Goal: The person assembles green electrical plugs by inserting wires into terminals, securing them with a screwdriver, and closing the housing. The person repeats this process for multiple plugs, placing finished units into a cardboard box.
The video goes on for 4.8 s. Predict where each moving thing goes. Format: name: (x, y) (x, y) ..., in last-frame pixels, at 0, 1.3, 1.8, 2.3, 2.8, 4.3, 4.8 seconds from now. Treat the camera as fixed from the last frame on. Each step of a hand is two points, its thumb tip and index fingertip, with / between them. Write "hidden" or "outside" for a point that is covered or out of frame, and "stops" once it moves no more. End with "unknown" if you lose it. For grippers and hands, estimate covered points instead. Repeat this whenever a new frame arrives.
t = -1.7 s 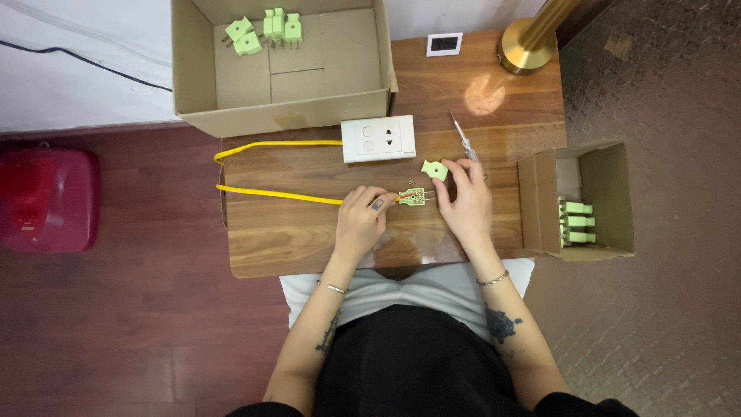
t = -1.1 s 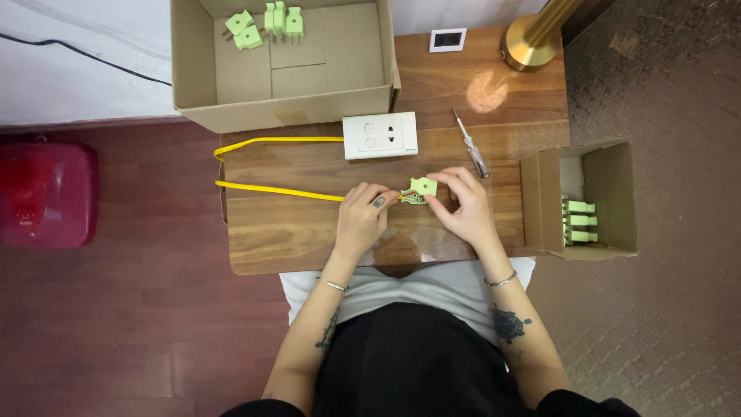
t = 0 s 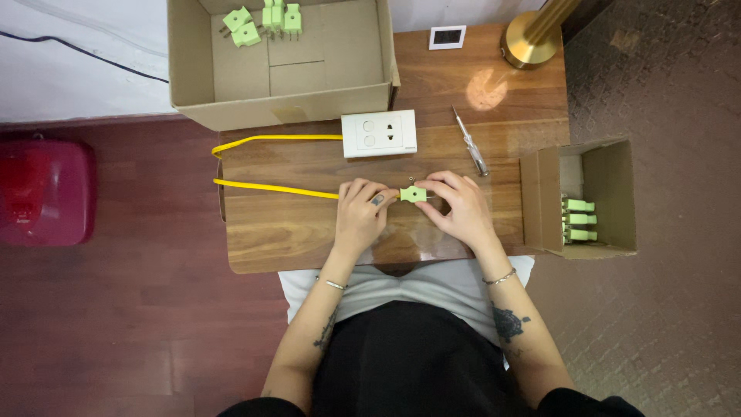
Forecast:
left hand: (396, 197)/(397, 196) (408, 200)/(410, 200) (412, 205)/(412, 204) (396, 186)/(410, 183) (390, 191)/(395, 184) (394, 186)/(394, 185) (396, 186)/(391, 182)

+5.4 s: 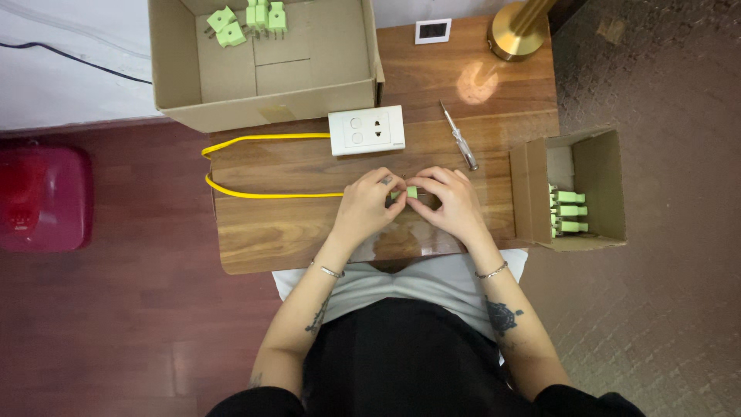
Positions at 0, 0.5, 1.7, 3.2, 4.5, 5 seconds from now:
green plug cover: (408, 192) (410, 192) (410, 195) (396, 165) (404, 169) (403, 168)
green plug body with prongs: (409, 193) (411, 193) (410, 197) (396, 166) (404, 170) (403, 169)
clear-handled screwdriver: (457, 134) (457, 134) (457, 134) (457, 134) (458, 135) (457, 152)
left hand: (403, 198)/(400, 192) (400, 202)/(401, 194) (397, 206)/(401, 199) (397, 178)/(391, 172) (398, 182)/(400, 172) (399, 180)/(399, 172)
right hand: (409, 200)/(407, 185) (408, 200)/(407, 186) (408, 205)/(408, 185) (413, 169)/(413, 169) (458, 151)/(469, 144) (463, 166)/(472, 162)

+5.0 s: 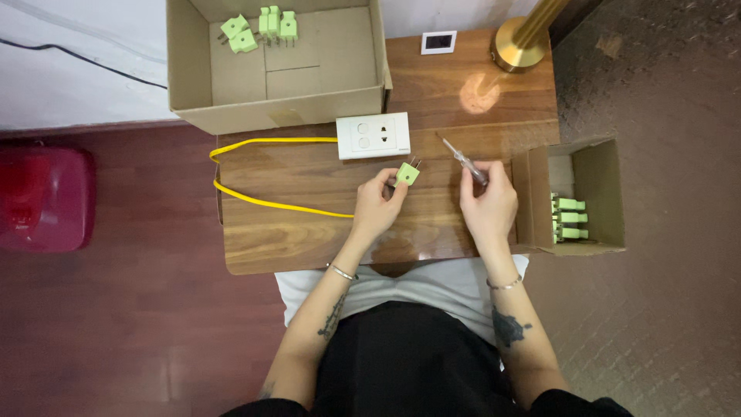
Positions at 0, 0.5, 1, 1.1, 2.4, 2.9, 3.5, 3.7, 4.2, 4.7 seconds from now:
clear-handled screwdriver: (461, 159) (443, 201) (436, 197) stops
right hand: (467, 172)/(476, 169) (456, 208)/(459, 205) (443, 207)/(446, 201) (445, 208)/(447, 201) (444, 201)/(445, 184) (447, 208)/(445, 186) (444, 208)/(445, 187) (449, 200)/(449, 180) (446, 205)/(443, 183) (443, 208)/(445, 196)

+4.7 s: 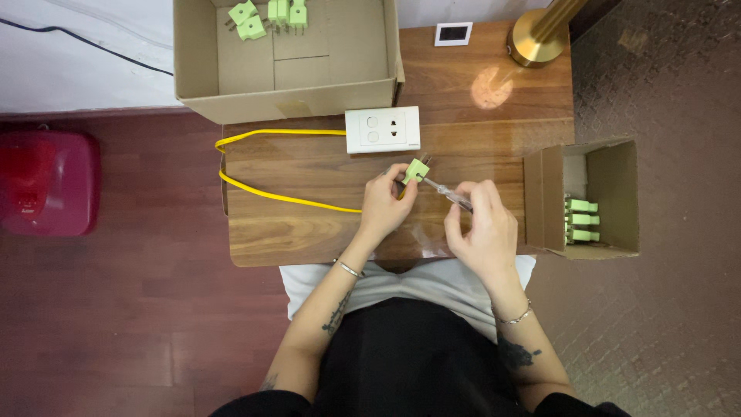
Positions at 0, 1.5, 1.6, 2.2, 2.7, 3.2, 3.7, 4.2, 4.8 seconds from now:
right hand: (454, 207)/(457, 195) (456, 200)/(456, 195) (456, 200)/(455, 194) (452, 206)/(453, 196) (442, 195)/(454, 199) (451, 203)/(457, 195) (451, 199)/(455, 193) (448, 199)/(452, 194) (445, 198)/(456, 197)

